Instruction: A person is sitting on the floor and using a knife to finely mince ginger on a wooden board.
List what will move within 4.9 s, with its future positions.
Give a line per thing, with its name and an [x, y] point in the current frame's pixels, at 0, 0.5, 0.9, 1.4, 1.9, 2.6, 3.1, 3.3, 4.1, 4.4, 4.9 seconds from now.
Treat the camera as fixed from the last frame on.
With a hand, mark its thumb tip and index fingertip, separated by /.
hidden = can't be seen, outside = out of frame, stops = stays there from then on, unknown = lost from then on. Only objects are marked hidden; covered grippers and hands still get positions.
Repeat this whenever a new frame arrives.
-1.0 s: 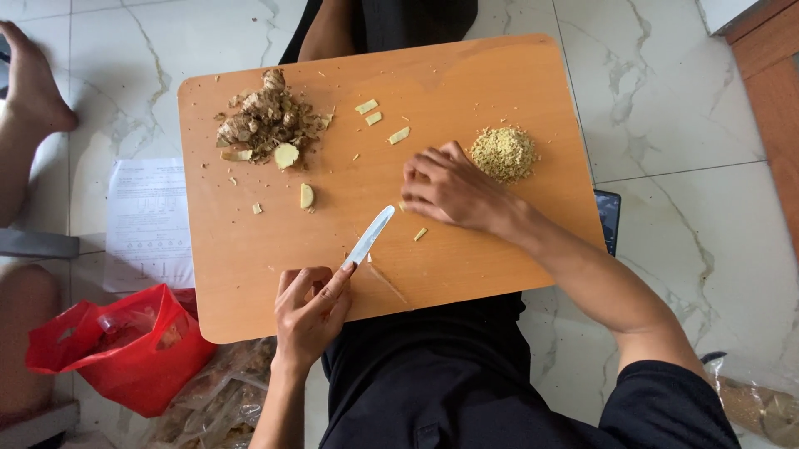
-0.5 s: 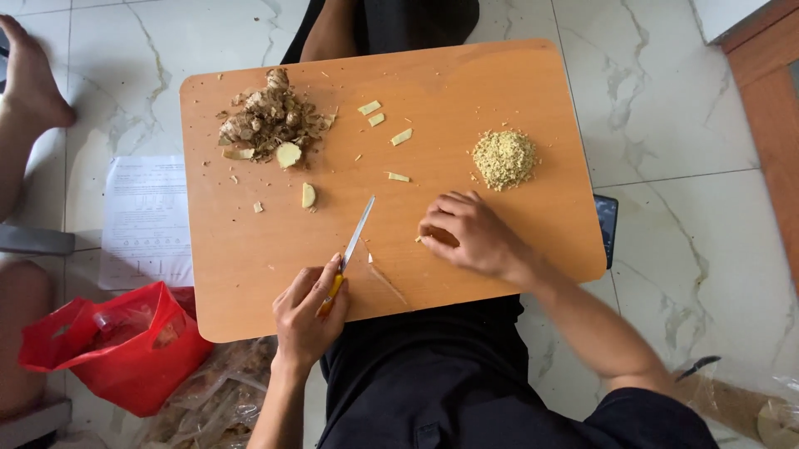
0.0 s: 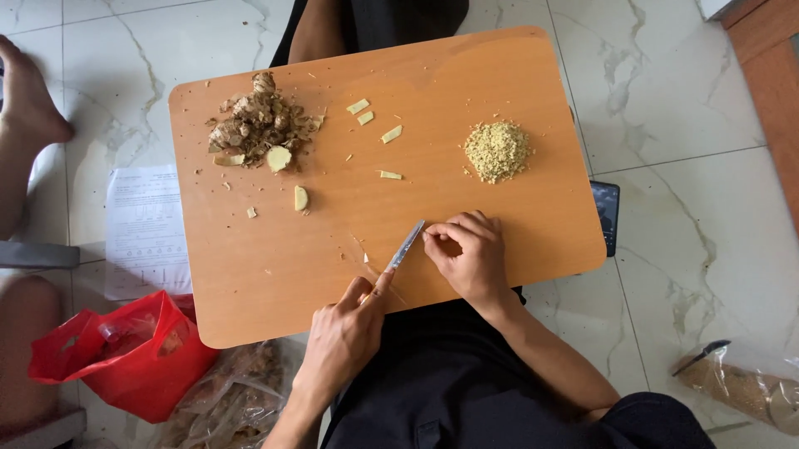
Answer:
small knife with yellow handle: [392, 267] [398, 268] [399, 266] [402, 264] [402, 265] [404, 265] [404, 265] stops
left hand: [377, 303]/[388, 266] [382, 304]/[392, 270] [384, 302]/[392, 265] [384, 303]/[394, 266] [384, 302]/[394, 267] [385, 301]/[396, 268] [387, 300]/[398, 268] stops

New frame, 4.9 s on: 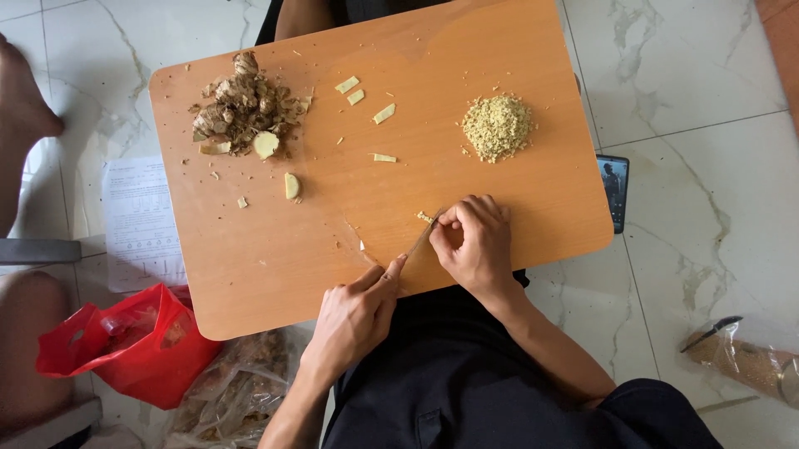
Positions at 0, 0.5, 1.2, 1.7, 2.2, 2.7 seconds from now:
small knife with yellow handle: [407, 254] [407, 256] [378, 259] stops
short pale ginger strip: [428, 218] [429, 219] [423, 221] [415, 209] [499, 112] hidden
left hand: [387, 293]/[401, 257] [389, 292]/[402, 257] [376, 289]/[380, 257] [373, 288]/[377, 256] stops
right hand: [439, 225]/[446, 226] [441, 225]/[447, 229] [430, 228]/[416, 212] [411, 213]/[419, 209] [491, 105]/[495, 101] [424, 167]/[418, 159]

